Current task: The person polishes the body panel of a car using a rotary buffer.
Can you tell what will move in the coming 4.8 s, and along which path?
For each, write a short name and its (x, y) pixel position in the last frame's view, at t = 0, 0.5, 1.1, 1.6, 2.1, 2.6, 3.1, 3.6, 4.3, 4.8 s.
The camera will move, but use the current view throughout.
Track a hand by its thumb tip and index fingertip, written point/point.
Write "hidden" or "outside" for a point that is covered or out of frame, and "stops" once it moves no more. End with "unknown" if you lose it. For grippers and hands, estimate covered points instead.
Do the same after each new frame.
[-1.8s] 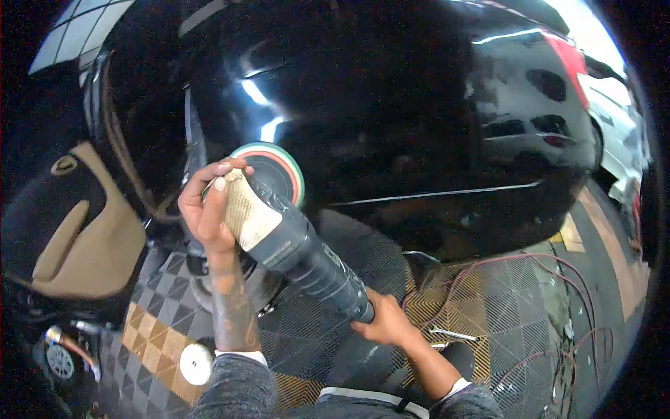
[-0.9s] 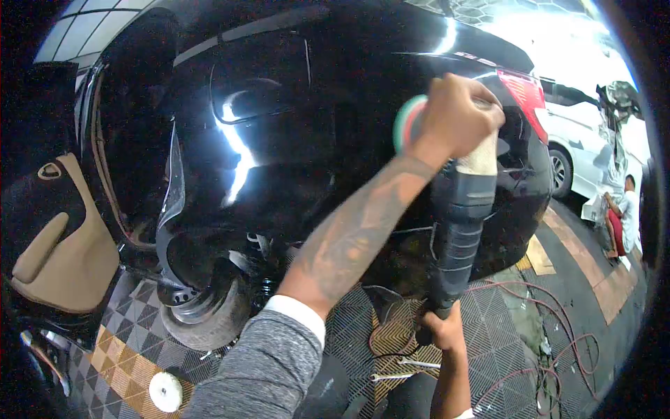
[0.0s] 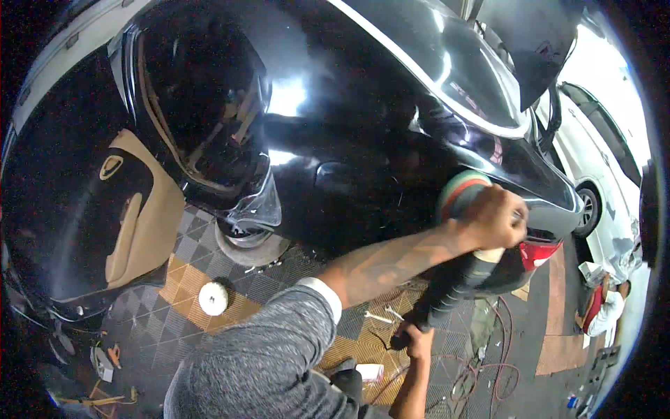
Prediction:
black rotary buffer with green pad: (467, 267) (306, 215) (455, 256) (474, 226) (358, 204) (358, 197) (304, 189) (346, 194) (287, 176) (294, 171)
left hand: (521, 225)/(521, 222) (292, 137)/(302, 127) (493, 191)/(496, 184) (509, 149)/(508, 144) (327, 113)/(334, 105) (315, 124)/(319, 115) (249, 131)/(254, 123) (293, 117)/(298, 106) (239, 118)/(244, 107) (243, 112)/(248, 101)
right hand: (405, 326)/(407, 319) (320, 291)/(331, 284) (416, 329)/(424, 322) (433, 311)/(439, 301) (387, 289)/(398, 277) (402, 284)/(411, 271) (375, 262)/(382, 243) (382, 283)/(399, 264) (348, 262)/(365, 243) (356, 258)/(366, 241)

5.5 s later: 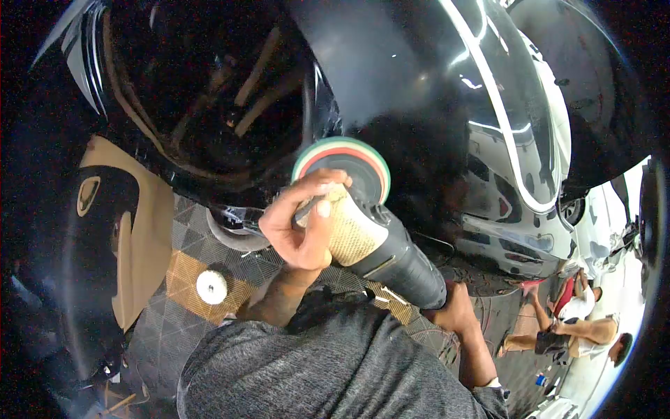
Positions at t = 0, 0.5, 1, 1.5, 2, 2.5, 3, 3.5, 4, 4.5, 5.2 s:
black rotary buffer with green pad: (379, 251) (398, 254) (315, 160) (277, 163) (261, 156) (264, 158) (263, 160) (256, 153) (243, 123) (234, 104) (308, 181)
left hand: (321, 206)/(326, 184) (422, 216)/(432, 190) (376, 78)/(422, 62) (368, 194)/(395, 173) (332, 202)/(365, 192) (348, 220)/(373, 210) (347, 220)/(366, 207) (331, 203)/(366, 203) (327, 139)/(370, 123) (314, 79)/(361, 71) (407, 196)/(423, 194)
right hand: (425, 309)/(430, 291) (382, 311)/(390, 293) (282, 265)/(292, 237) (203, 216)/(217, 194) (188, 195)/(207, 173) (180, 187)/(197, 168) (182, 193)/(200, 171) (181, 194)/(197, 173) (180, 187)/(193, 168) (184, 181)/(200, 163) (219, 213)/(237, 191)

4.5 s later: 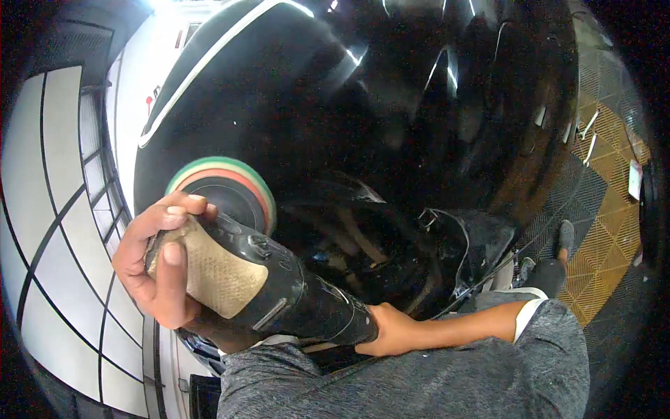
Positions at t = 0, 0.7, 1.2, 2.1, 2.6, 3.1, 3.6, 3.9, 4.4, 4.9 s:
black rotary buffer with green pad: (267, 288) (371, 238) (352, 271) (215, 277) (417, 109) (294, 182) (437, 52) (337, 126) (239, 143) (344, 11)
left hand: (176, 249)/(179, 204) (292, 139)/(300, 105) (274, 194)/(286, 148) (118, 250)/(119, 226) (213, 41)/(215, 31) (128, 183)/(129, 160) outside (132, 123)/(143, 100) (114, 132)/(123, 115) outside/(166, 2)
right hand: (359, 346)/(356, 324) (407, 331)/(397, 302) (398, 345)/(388, 319) (389, 344)/(390, 284) (550, 211)/(539, 185) (515, 208)/(475, 170) (577, 174)/(556, 142) (537, 192)/(510, 159) (511, 223)/(468, 179) (554, 141)/(547, 129)

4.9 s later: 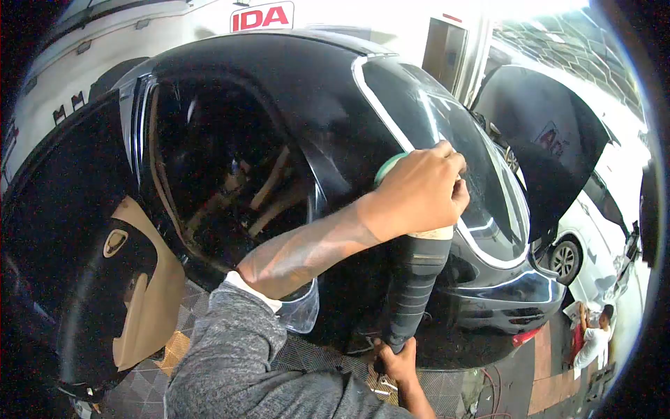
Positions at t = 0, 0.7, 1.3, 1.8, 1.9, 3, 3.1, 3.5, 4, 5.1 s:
black rotary buffer with green pad: (421, 257) (347, 167) (353, 198) (345, 194) (314, 167) (278, 168) (270, 153) (356, 286) (321, 250) (280, 209)
left hand: (465, 188)/(455, 180) (393, 87)/(369, 78) (410, 121)/(382, 110) (395, 117)/(374, 107) (360, 89)/(340, 80) (321, 101)/(306, 88) (318, 83)/(299, 72) (413, 242)/(405, 227) (373, 193)/(382, 191) (337, 161)/(348, 163)
right hand: (375, 343)/(380, 339) (308, 290)/(318, 279) (298, 315)/(310, 301) (289, 316)/(302, 300) (274, 296)/(290, 272) (245, 273)/(261, 252) (237, 263)/(253, 237) (285, 351)/(308, 332) (263, 319)/(285, 298) (212, 257)/(240, 247)

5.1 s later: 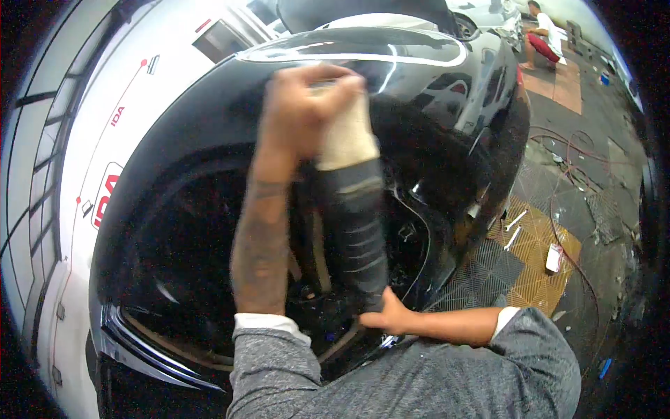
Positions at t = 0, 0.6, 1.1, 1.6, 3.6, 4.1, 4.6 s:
black rotary buffer with green pad: (350, 194) (386, 201) (277, 175) (431, 178) hidden (402, 168) (410, 167)
left hand: (351, 81)/(350, 85) (409, 106)/(407, 105) (250, 83)/(261, 61) (434, 82)/(425, 82) unknown
right hand: (354, 320)/(353, 285) (373, 314)/(374, 296) (340, 313)/(334, 290) (432, 303)/(421, 288) unknown

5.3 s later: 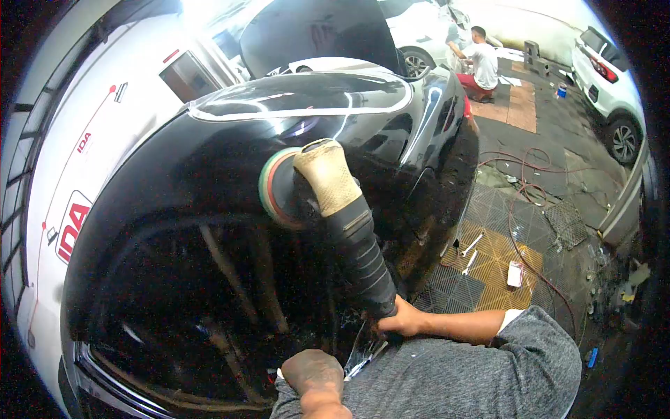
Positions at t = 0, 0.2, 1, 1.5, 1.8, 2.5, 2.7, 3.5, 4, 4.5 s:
black rotary buffer with green pad: (345, 222) (351, 217) (322, 205) (343, 207) (262, 214) (245, 212) (271, 194) (283, 152) (330, 149) (381, 142)
left hand: outside outside outside (282, 118)/(266, 78) (256, 127)/(245, 119) (189, 134)/(184, 135) (229, 117)/(218, 120) (247, 82)/(238, 91) (304, 80)/(289, 85) (371, 80)/(350, 80)
right hand: (374, 326)/(366, 310) (376, 324)/(366, 308) (349, 320)/(346, 311) (366, 324)/(357, 305) (319, 331)/(308, 320) (355, 306)/(322, 283) (371, 290)/(346, 271) (386, 265)/(362, 254) (413, 261)/(397, 255) (435, 252)/(425, 249)

